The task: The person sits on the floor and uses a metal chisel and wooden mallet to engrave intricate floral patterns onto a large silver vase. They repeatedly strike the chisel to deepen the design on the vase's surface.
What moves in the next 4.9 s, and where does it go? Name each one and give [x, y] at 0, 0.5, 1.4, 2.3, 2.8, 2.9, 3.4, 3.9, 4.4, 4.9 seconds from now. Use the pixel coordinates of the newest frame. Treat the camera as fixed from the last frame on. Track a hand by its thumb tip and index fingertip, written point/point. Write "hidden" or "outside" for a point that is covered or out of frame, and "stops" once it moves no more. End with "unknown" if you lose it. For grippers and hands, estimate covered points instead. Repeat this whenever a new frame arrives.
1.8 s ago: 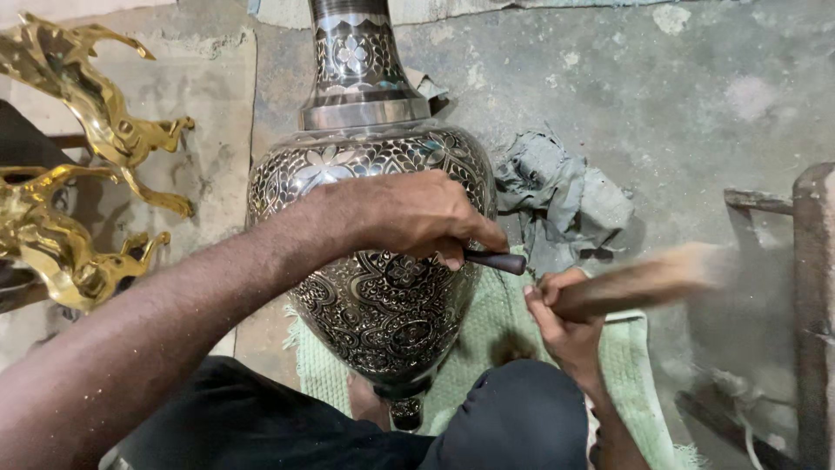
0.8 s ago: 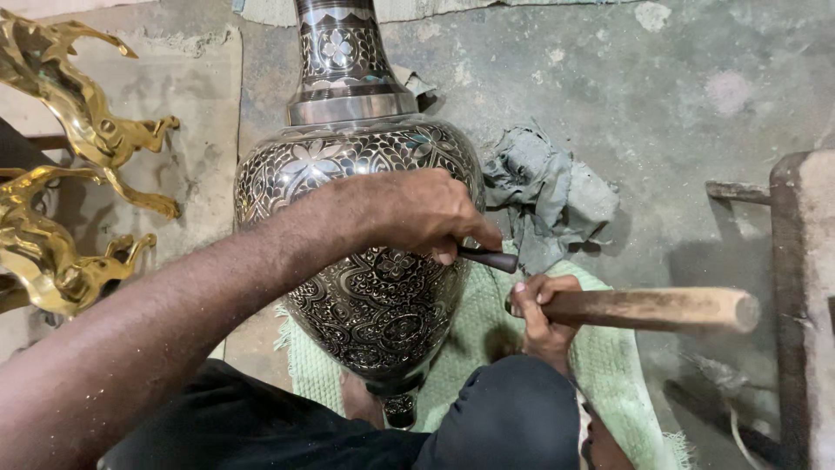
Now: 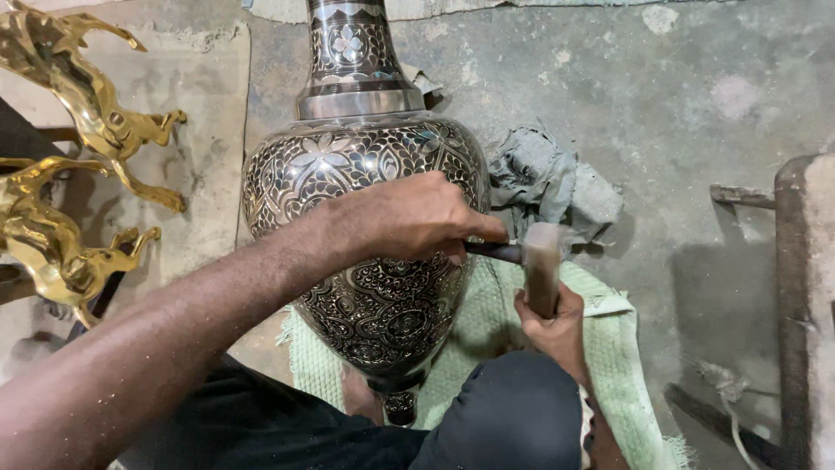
dark metal chisel: [489, 249] [488, 254] [488, 254] [492, 239] [440, 130] [336, 93] [116, 223] [147, 254] [253, 206] [250, 209]
wooden mallet stick: [541, 270] [603, 289] [551, 281] [596, 269] [565, 263] [581, 288] [686, 159] [514, 122] [432, 120] [275, 93]
left hand: [466, 261]/[500, 242] [462, 262]/[495, 243] [465, 256]/[493, 245] [466, 256]/[504, 227] [422, 165]/[451, 136] [323, 135]/[338, 90] [145, 241]/[117, 211] [172, 266]/[147, 243] [270, 222]/[243, 189] [267, 223]/[237, 194]
right hand: [514, 297]/[524, 298] [525, 298]/[543, 303] [518, 299]/[529, 305] [527, 293]/[544, 293] [535, 297]/[547, 299] [542, 294]/[551, 299] [625, 242]/[640, 231] [523, 237]/[559, 188] [497, 154]/[493, 105] [330, 168]/[320, 117]

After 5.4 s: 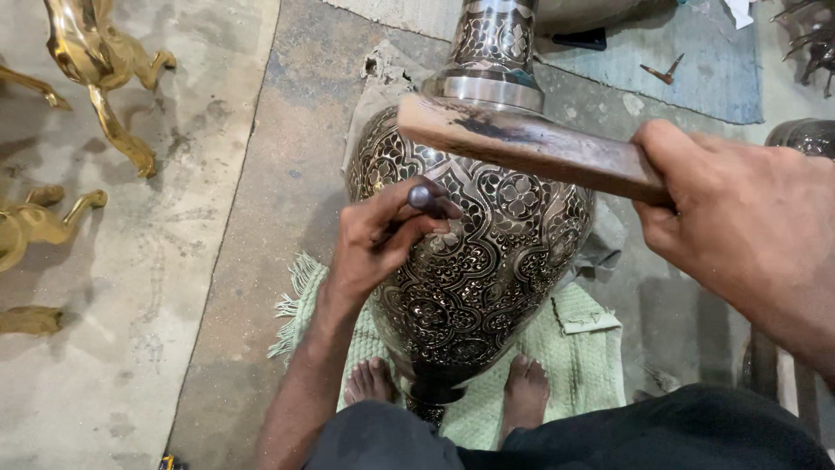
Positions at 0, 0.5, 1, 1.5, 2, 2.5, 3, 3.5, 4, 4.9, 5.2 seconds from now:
dark metal chisel: [428, 202] [432, 212] hidden hidden hidden hidden hidden [300, 182] [183, 326] [429, 256] [441, 258]
wooden mallet stick: [548, 150] [533, 164] [470, 177] [465, 188] [492, 200] [498, 204] [454, 218] [588, 178] [681, 233] [589, 178] [557, 173]
left hand: [435, 207]/[440, 179] [435, 219]/[453, 202] [432, 219]/[448, 200] [435, 223]/[448, 212] [431, 231]/[443, 220] [428, 235]/[448, 220] [422, 227]/[430, 212] [320, 190]/[297, 168] [206, 331]/[180, 315] [457, 253]/[428, 248] [467, 254]/[439, 242]
right hand: [644, 196]/[662, 176] [631, 192]/[646, 174] [609, 184]/[601, 174] [602, 185]/[611, 175] [605, 176]/[615, 180] [603, 189]/[604, 184] [594, 192]/[605, 186] [680, 225]/[672, 204] [672, 298]/[678, 276] [691, 182]/[701, 168] [671, 159]/[664, 144]

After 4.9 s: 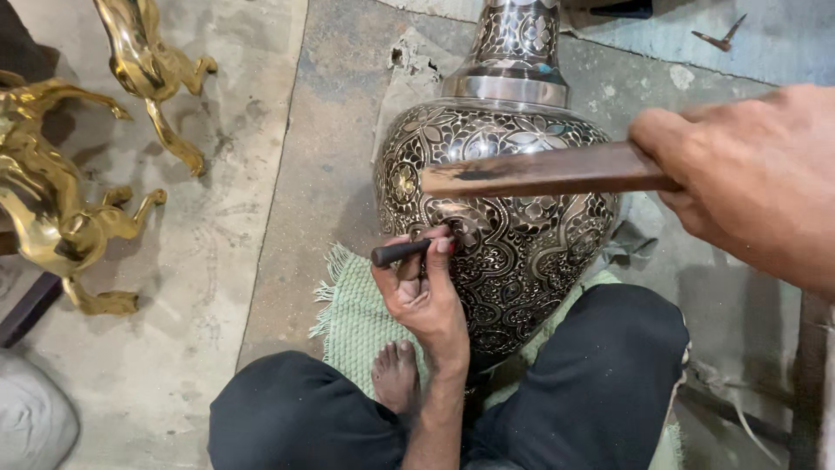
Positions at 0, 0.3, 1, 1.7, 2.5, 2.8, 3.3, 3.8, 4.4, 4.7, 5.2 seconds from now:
dark metal chisel: [411, 248] [425, 249] [426, 257] [427, 265] hidden hidden hidden hidden [366, 269] [358, 267] [476, 331]
wooden mallet stick: [568, 170] [529, 166] [347, 265] [471, 206] [442, 263] [426, 257] [398, 277] [423, 277] [450, 32] outside outside
large engraved silver vase: [496, 225] [496, 225] [496, 225] [496, 225] [496, 225] [496, 225] [496, 225] [496, 225] [496, 225] [489, 233] [477, 225]
left hand: [438, 245]/[411, 240] [449, 246]/[423, 234] [449, 265]/[433, 259] [453, 262]/[432, 254] [459, 268]/[429, 258] [464, 274]/[431, 257] [456, 276]/[433, 262] [450, 281]/[443, 277] [391, 259]/[362, 257] [383, 259]/[352, 257] [494, 303]/[482, 305]
right hand: [668, 172]/[680, 158] [637, 150]/[633, 135] [498, 220]/[485, 186] [566, 200]/[559, 166] [520, 222]/[543, 209] [500, 224]/[507, 209] [539, 212]/[541, 201] [524, 211]/[531, 202] [538, 84]/[534, 36] [497, 37]/outside [476, 22]/[505, 4]

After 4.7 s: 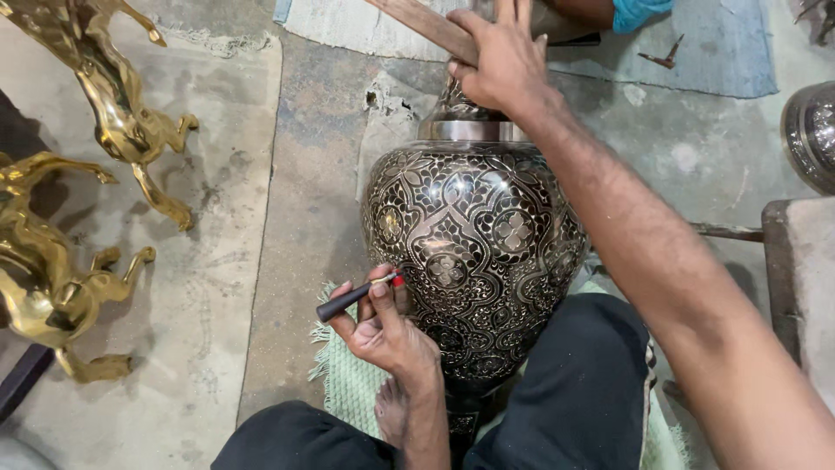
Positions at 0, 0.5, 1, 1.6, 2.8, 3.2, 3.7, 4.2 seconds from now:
dark metal chisel: [355, 295] [471, 341] [449, 326] [432, 247] [471, 262] [482, 265] [453, 272] [478, 269]
wooden mallet stick: [431, 25] [403, 0] [453, 13] [597, 130] [563, 217] [534, 317] [553, 332] [551, 305]
large engraved silver vase: [474, 248] [464, 241] [454, 254] [434, 233] stops
left hand: [378, 285]/[349, 286] [485, 313]/[473, 316] [468, 304]/[453, 303] [447, 263]/[423, 228] [490, 256]/[467, 248] [519, 290]/[472, 258] [476, 259]/[448, 258] [509, 296]/[466, 258]
right hand: [458, 71]/[461, 23] [438, 58]/[462, 39] [437, 55]/[466, 28] [577, 171]/[589, 141] [643, 247]/[656, 223] [629, 295]/[626, 257] [632, 303]/[630, 270] [629, 274]/[638, 254]

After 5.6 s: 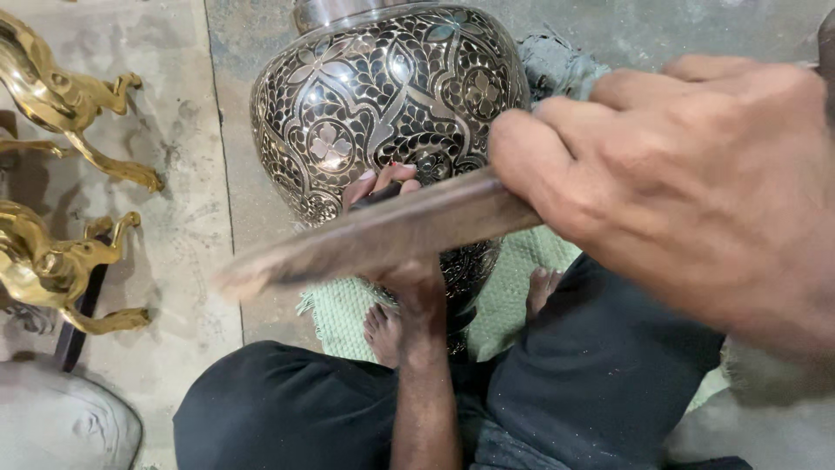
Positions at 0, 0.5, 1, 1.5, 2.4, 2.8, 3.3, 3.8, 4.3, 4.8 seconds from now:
dark metal chisel: [380, 195] [383, 212] [208, 175] [350, 148] [365, 157] [372, 156] [374, 158] [357, 136] [337, 139] [354, 143]
wooden mallet stick: [404, 228] [343, 295] [505, 35] [503, 77] [396, 82] [414, 65] [441, 45] [405, 24] [428, 57] outside
left hand: [400, 200]/[362, 179] [417, 214]/[381, 195] [257, 184]/[209, 162] [354, 165]/[322, 127] [352, 176]/[331, 141] [357, 175]/[358, 157] [361, 179]/[359, 159] [352, 175]/[332, 125] [355, 160]/[320, 120] [360, 166]/[332, 127]
right hand: [546, 170]/[559, 144] [536, 201]/[551, 176] [573, 154]/[600, 76] [586, 111]/[584, 77] [483, 87]/[460, 72] [508, 84]/[504, 63] [509, 57]/[505, 58] [498, 33]/[494, 18] [517, 56]/[510, 40] [444, 102]/[452, 71]

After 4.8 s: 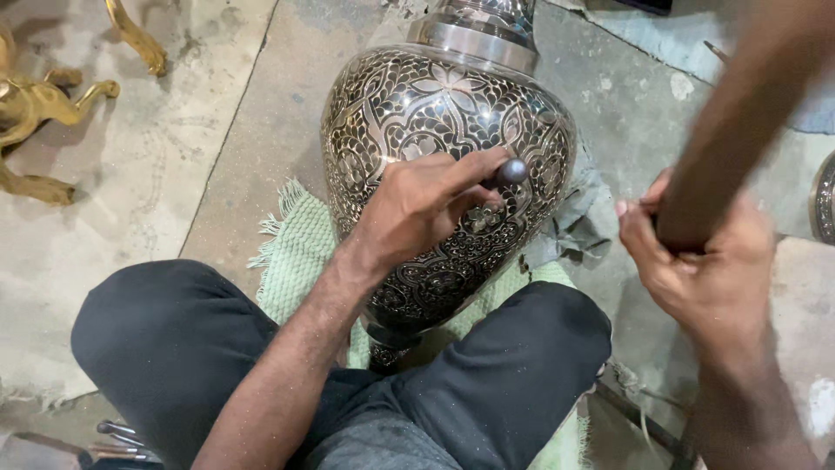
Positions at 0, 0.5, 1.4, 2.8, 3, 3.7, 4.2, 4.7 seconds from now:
dark metal chisel: [504, 175] [509, 183] [509, 193] [521, 192] [524, 198] [529, 206] [525, 213] [513, 215]
wooden mallet stick: [731, 117] [621, 155] [604, 177] [645, 169] [626, 188] [701, 212] [587, 214] [578, 228]
left hand: [483, 189]/[509, 158] [479, 191]/[508, 167] [466, 196]/[510, 176] [475, 201]/[537, 170] [479, 203]/[535, 175] [486, 201]/[541, 186] [481, 211]/[539, 193] [484, 213]/[532, 198]
right hand: [618, 204]/[641, 192] [654, 206]/[663, 196] [656, 204]/[655, 189] [603, 278]/[637, 234] [619, 267]/[661, 237] [621, 268]/[646, 256] [618, 263]/[627, 250] [628, 271]/[642, 249]

